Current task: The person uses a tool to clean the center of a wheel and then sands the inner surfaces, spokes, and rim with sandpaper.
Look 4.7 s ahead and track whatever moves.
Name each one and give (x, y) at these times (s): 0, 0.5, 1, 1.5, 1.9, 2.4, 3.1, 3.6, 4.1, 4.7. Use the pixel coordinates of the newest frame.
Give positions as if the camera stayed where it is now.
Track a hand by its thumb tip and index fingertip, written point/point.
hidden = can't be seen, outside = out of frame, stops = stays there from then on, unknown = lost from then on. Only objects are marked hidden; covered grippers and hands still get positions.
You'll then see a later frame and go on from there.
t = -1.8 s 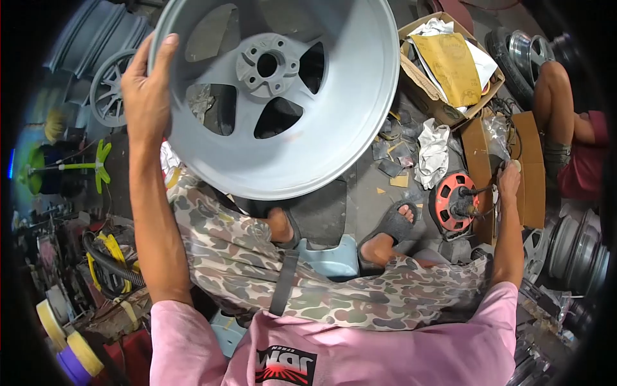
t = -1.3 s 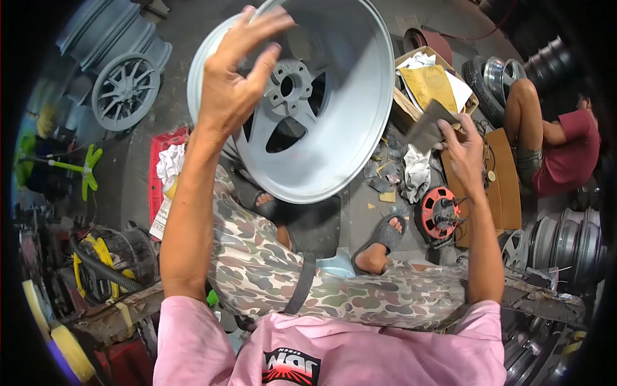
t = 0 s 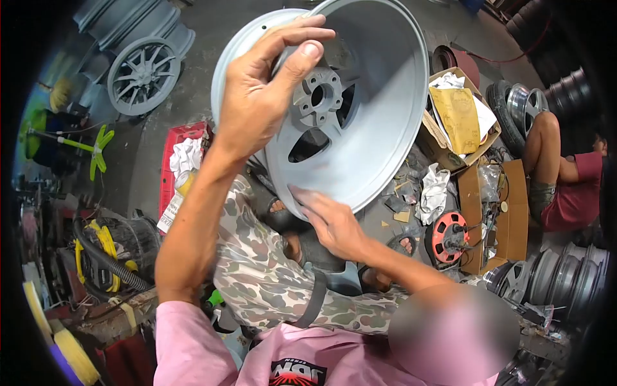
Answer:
grey primed five-spoke wheel: (321, 104) (307, 96) (318, 122) (308, 111) (307, 111) (308, 107) (312, 112) (310, 110) (327, 99) (323, 106)
small grey sandpaper piece: (298, 194) (386, 110) (369, 148) (301, 183) (308, 163) (303, 162) (338, 131) (361, 151) (380, 154) (345, 188)
left hand: (317, 49)/(329, 38) (233, 63)/(233, 36) (217, 145)/(230, 145) (244, 15)/(228, 33) (241, 15)/(225, 35) (244, 15)/(228, 36) (242, 21)/(226, 37) (242, 16)/(232, 23) (322, 32)/(328, 10) (307, 24)/(310, 5)
right hand: (309, 211)/(296, 191) (392, 125)/(384, 108) (375, 158)/(366, 148) (317, 192)/(305, 188) (308, 170)/(305, 164) (302, 163)/(300, 162) (338, 142)/(335, 136) (362, 164)/(356, 151) (388, 162)/(377, 151) (349, 193)/(342, 189)

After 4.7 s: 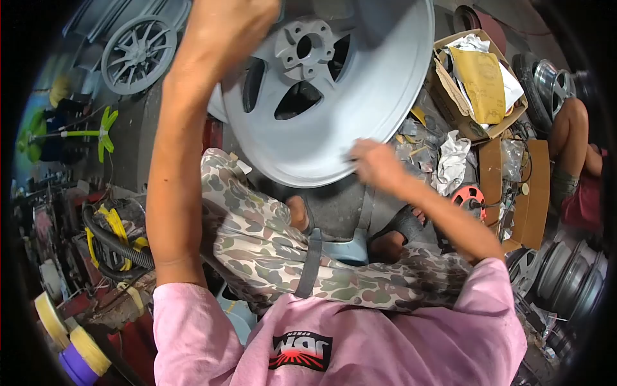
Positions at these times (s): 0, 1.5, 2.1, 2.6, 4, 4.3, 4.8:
grey primed five-spoke wheel: (313, 68) (323, 28) (310, 68) (314, 69) (312, 60) stops
small grey sandpaper piece: (354, 155) (269, 141) (316, 161) (389, 74) (296, 127) (316, 119) (277, 133)
left hand: outside outside (202, 109)/(217, 111) outside/(218, 3) outside/(224, 2) stops
right hand: (358, 161)/(351, 157) (284, 145)/(274, 141) (324, 174)/(314, 167) (398, 92)/(381, 77) (294, 135)/(289, 129) (318, 122)/(317, 115) (284, 135)/(282, 134)

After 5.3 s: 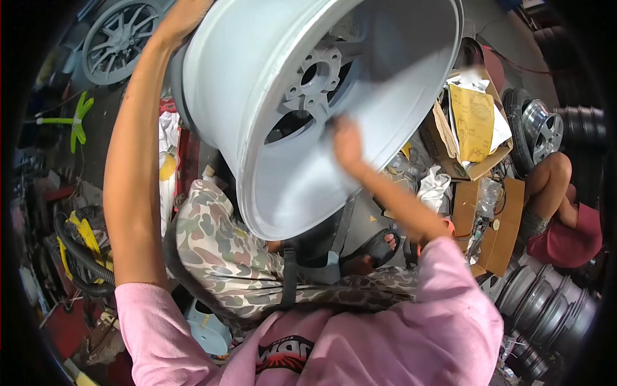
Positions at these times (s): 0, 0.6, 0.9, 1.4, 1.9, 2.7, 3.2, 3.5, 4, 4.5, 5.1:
grey primed five-spoke wheel: (316, 92) (311, 94) (313, 96) (309, 98) (307, 100) (310, 99) (314, 90) (313, 93) (311, 97) (312, 98) (303, 92)
small grey sandpaper piece: (335, 124) (390, 67) (250, 182) (361, 175) (368, 169) (262, 210) (317, 155) (327, 168) (319, 186) (330, 178) (241, 164)
left hand: outside outside outside outside outside outside (173, 51)/(184, 53) (194, 138)/(213, 135) (202, 139)/(220, 135) (199, 142)/(217, 138) (174, 94)/(189, 97)
right hand: (336, 130)/(334, 121) (397, 91)/(387, 79) (260, 203)/(247, 200) (365, 186)/(359, 174) (369, 182)/(362, 168) (282, 233)/(270, 224) (320, 168)/(316, 152) (339, 185)/(326, 166) (321, 205)/(311, 191) (333, 190)/(329, 176) (239, 176)/(218, 167)

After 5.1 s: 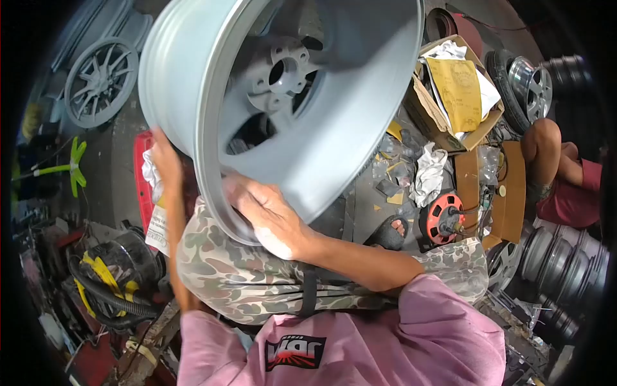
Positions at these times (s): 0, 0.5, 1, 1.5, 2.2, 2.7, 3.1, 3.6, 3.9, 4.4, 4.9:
grey primed five-spoke wheel: (281, 96) (288, 95) (289, 94) (288, 92) (291, 87) (287, 89) (290, 90) (287, 85) (285, 84) (306, 101) (293, 129)
small grey sandpaper piece: (229, 179) (344, 89) (334, 98) (267, 152) hidden hidden (226, 171) (358, 103) (226, 181) (341, 178) (281, 204)
left hand: (158, 125)/(174, 124) (165, 31)/(168, 48) (164, 41)/(167, 50) (165, 34)/(166, 48) (164, 32)/(170, 48) (163, 34)/(169, 48) (163, 32)/(170, 47) (161, 36)/(165, 53) (162, 33)/(165, 44) outside (222, 25)/outside
right hand: (230, 190)/(209, 185) (345, 101)/(339, 88) (333, 113)/(326, 108) (269, 156)/(267, 150) (338, 88)/(335, 84) (362, 53)/(353, 46) (231, 191)/(222, 186) (355, 120)/(347, 99) (249, 198)/(239, 192) (350, 184)/(342, 170) (290, 205)/(279, 197)

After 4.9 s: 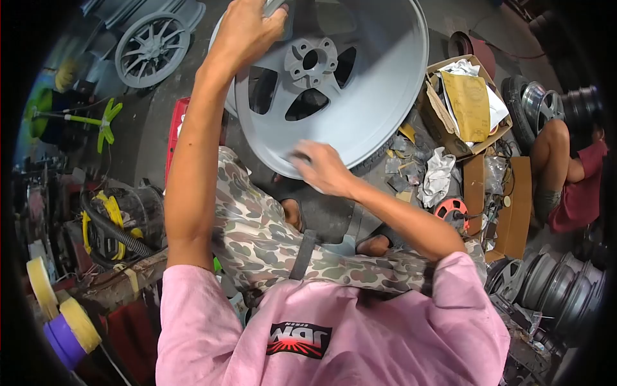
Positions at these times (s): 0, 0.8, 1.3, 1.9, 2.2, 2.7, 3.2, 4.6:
grey primed five-spoke wheel: (318, 75) (320, 52) (326, 52) (325, 50) (328, 51) (309, 52) (306, 51) (317, 56)
small grey sandpaper piece: (299, 156) (271, 120) (395, 17) (415, 22) (259, 8) (358, 144) outside (384, 51)
left hand: (287, 5)/outside outside outside outside outside outside outside (253, 4)/outside
right hand: (306, 158)/(298, 151) (271, 129)/(266, 118) (394, 14)/(391, 13) (411, 19)/(412, 11) (292, 5)/outside (362, 155)/(355, 142) outside (396, 55)/(389, 52)

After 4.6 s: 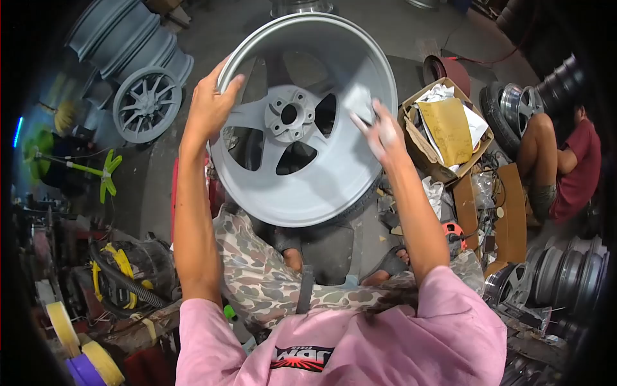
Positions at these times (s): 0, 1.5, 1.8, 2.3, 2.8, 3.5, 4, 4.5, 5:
grey primed five-spoke wheel: (299, 120) (295, 113) (294, 107) (291, 107) (288, 106) (286, 111) (284, 112) (285, 112) (289, 109)
small grey sandpaper piece: (359, 101) (330, 88) (300, 61) (293, 63) (298, 67) (283, 64) (259, 111) (254, 121) (323, 79)
right hand: (369, 104)/(363, 100) (327, 87)/(326, 80) (291, 64)/(294, 61) (286, 75)/(285, 66) (287, 84)/(284, 74) (282, 81)/(279, 78) (265, 122)/(264, 119) (261, 132)/(262, 130) (321, 87)/(320, 87)

